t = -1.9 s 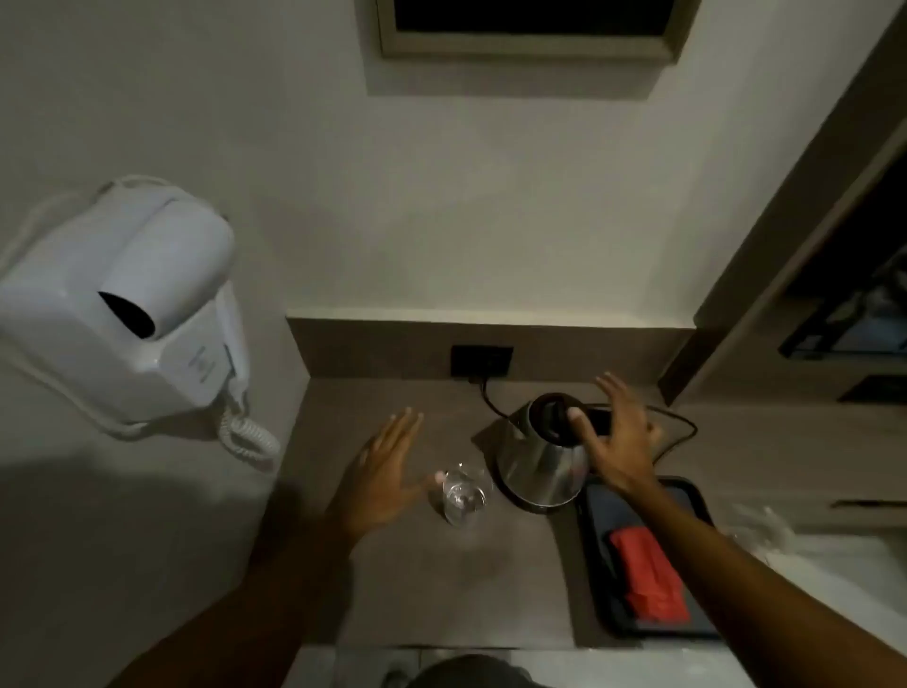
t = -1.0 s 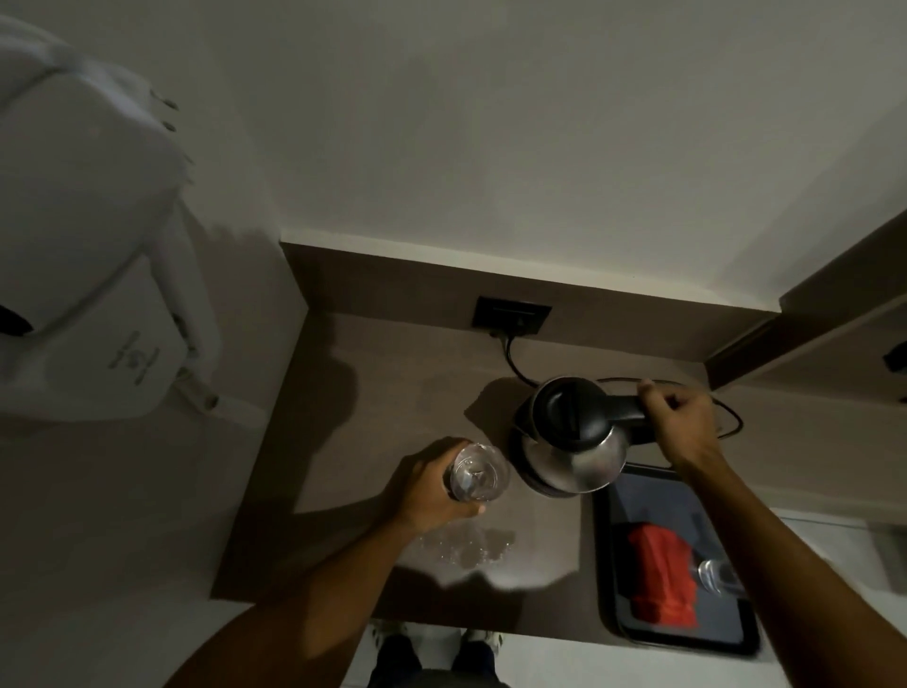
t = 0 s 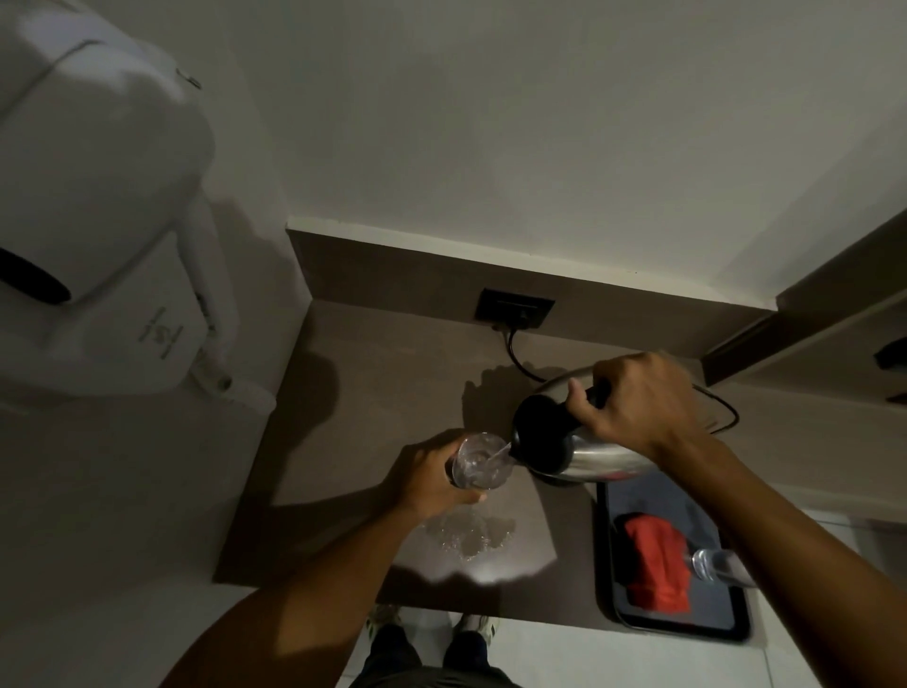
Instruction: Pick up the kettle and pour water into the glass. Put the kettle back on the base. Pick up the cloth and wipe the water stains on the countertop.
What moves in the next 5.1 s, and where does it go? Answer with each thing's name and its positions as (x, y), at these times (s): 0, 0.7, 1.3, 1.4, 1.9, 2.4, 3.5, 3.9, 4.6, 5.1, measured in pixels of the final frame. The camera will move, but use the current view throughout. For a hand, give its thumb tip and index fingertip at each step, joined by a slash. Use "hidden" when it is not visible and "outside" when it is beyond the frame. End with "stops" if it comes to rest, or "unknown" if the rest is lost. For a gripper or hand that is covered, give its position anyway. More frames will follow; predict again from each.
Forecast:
steel electric kettle: (588, 437) (606, 435) (609, 441) (608, 440) (599, 440) (593, 428) (577, 425) stops
red cloth: (658, 563) (658, 563) (658, 563) (658, 563) (658, 563) (658, 563) (658, 563) (658, 563) (654, 545) (629, 523)
left hand: (484, 495)/(467, 436) (490, 499)/(473, 435) (490, 499)/(470, 434) (489, 500)/(471, 434) (489, 499)/(469, 439) (488, 500)/(471, 436) (484, 503)/(473, 439) (480, 504)/(470, 440) (486, 502)/(475, 437) (418, 481)/(404, 442)
right hand: (574, 376)/(613, 407) (574, 363)/(626, 396) (572, 363)/(628, 394) (568, 364)/(625, 394) (577, 374)/(620, 404) (656, 369)/(651, 404) (662, 387)/(655, 411) (671, 392)/(648, 413) (627, 551)/(650, 523) (627, 553)/(636, 513)

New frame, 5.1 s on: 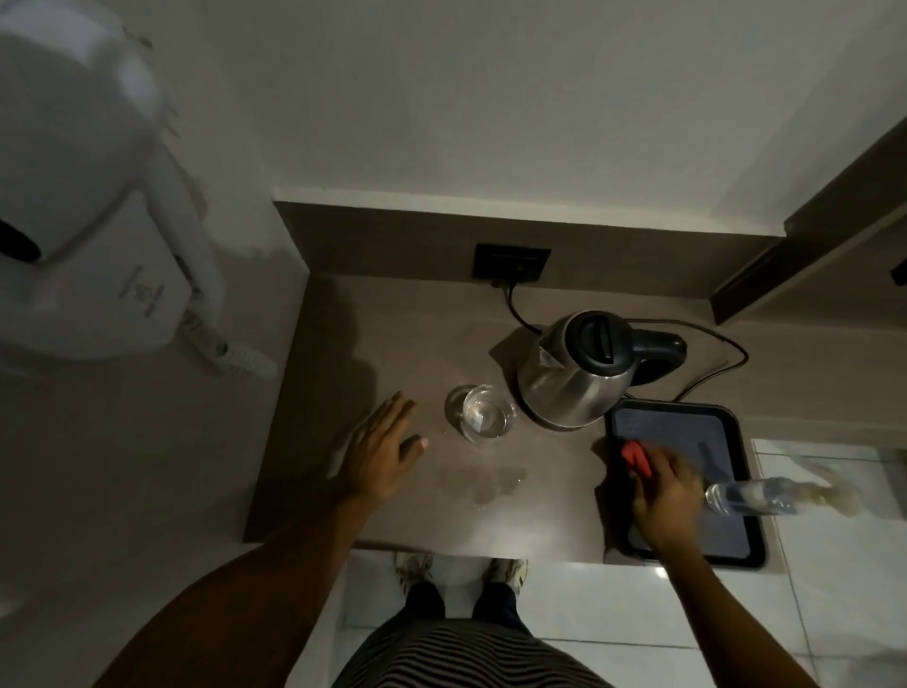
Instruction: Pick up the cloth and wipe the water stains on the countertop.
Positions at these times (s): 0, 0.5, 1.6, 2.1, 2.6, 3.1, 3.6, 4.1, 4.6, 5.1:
red cloth: (639, 462) (540, 465) (494, 489) (430, 459) (420, 477) (500, 484) (415, 488) (507, 480) (541, 475) (387, 510)
left hand: (426, 435)/(411, 401) (390, 460)/(388, 425) (369, 450)/(378, 432) (374, 458)/(379, 426) (374, 458)/(379, 426) (374, 459)/(379, 428) (373, 459)/(380, 429) (373, 459)/(379, 428) (371, 459)/(377, 428) (365, 451)/(375, 431)
right hand: (637, 491)/(645, 452) (520, 466)/(550, 456) (500, 512)/(490, 480) (412, 475)/(436, 445) (405, 505)/(425, 466) (500, 501)/(499, 481) (388, 506)/(411, 468) (460, 488)/(512, 456) (533, 500)/(544, 464) (369, 546)/(364, 503)

